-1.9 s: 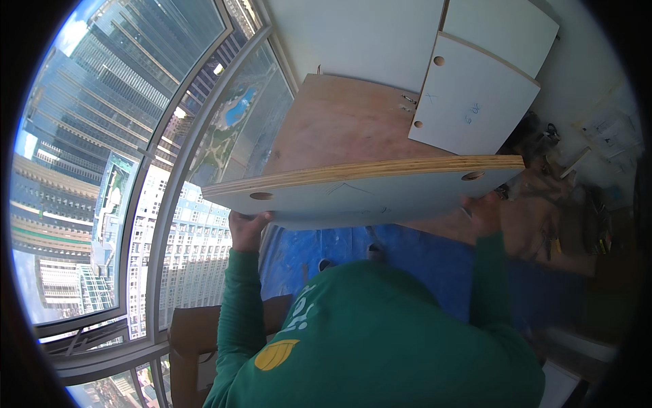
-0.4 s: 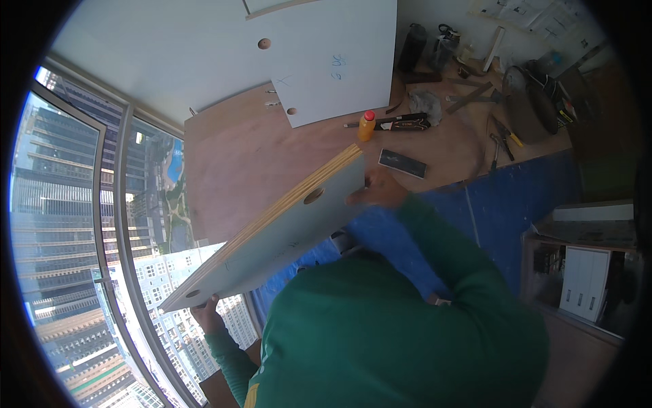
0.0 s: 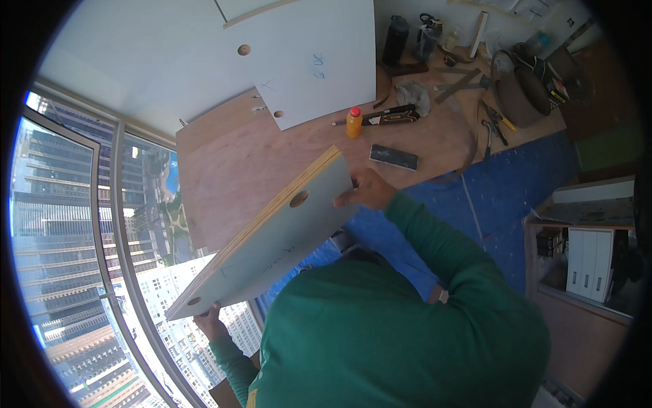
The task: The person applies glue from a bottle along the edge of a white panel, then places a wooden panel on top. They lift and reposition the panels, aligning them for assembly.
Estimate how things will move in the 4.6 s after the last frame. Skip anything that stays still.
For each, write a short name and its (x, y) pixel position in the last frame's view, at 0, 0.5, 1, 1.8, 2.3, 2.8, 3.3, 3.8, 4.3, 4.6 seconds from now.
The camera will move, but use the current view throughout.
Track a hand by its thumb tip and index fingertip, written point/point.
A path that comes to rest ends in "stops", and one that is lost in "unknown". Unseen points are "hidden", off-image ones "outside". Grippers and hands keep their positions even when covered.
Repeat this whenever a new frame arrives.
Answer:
white laminated plywood panel with two hinge holes: (267, 240) (278, 245) (274, 240) (258, 268) (245, 259) (230, 238) (280, 254) (303, 251) (306, 238) (296, 229)
left hand: (212, 302)/(203, 294) (219, 305)/(209, 296) (237, 306)/(223, 298) (251, 328)/(238, 324) (233, 321)/(222, 318) (175, 270)/(185, 280) (229, 283)/(238, 295) (237, 285)/(244, 289) (228, 257)/(237, 258) (223, 244)/(231, 245)
right hand: (337, 204)/(331, 189) (343, 206)/(337, 191) (347, 168)/(337, 165) (297, 180)/(286, 169) (294, 168)/(287, 157) (217, 139)/(236, 134) (275, 168)/(290, 162) (331, 178)/(333, 173) (359, 181)/(360, 180) (358, 186)/(360, 188)

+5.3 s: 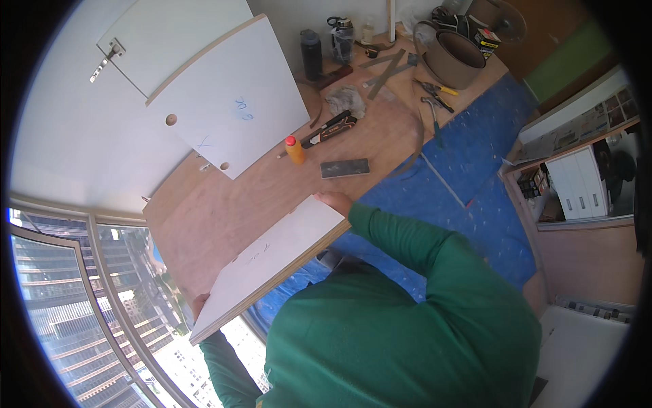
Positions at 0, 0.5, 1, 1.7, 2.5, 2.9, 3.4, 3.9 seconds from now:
white laminated plywood panel with two hinge holes: (267, 263) (253, 260) (240, 246) (246, 248) (253, 253) (252, 253) (239, 257) (247, 245)
left hand: (206, 293)/(213, 294) (203, 294)/(203, 296) (214, 308)/(221, 302) (215, 315)/(221, 302) (227, 281)/(210, 270) (227, 279)/(206, 267) (225, 277)/(201, 263) (221, 275)/(199, 260)
right hand: (316, 192)/(308, 202) (313, 184)/(301, 200) (303, 183)/(295, 194) (303, 185)/(295, 195) (315, 179)/(305, 193) (316, 176)/(307, 190) (327, 182)/(326, 191) (352, 230)/(361, 231)

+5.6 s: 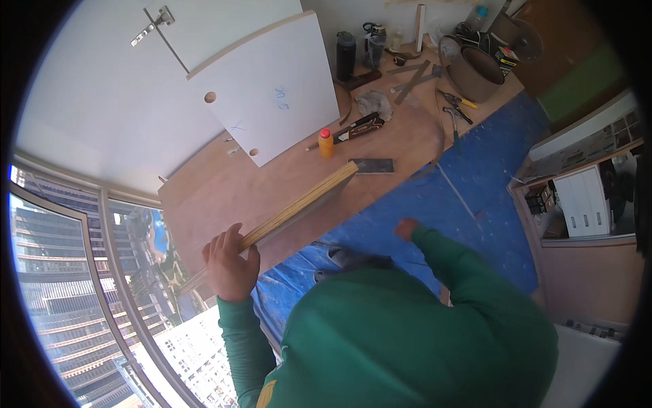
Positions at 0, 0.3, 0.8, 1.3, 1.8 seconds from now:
white laminated plywood panel with two hinge holes: (280, 222) (287, 215) (299, 208) (298, 216) (294, 212)
left hand: (251, 246)/(240, 226) (263, 240)/(254, 227) (281, 243)/(265, 232) (276, 255)/(259, 239) (277, 246)/(260, 235)
right hand: (393, 230)/(401, 232) (404, 181)/(409, 184) (417, 95)/(417, 100) (404, 91)/(410, 98) (411, 88)/(410, 88)

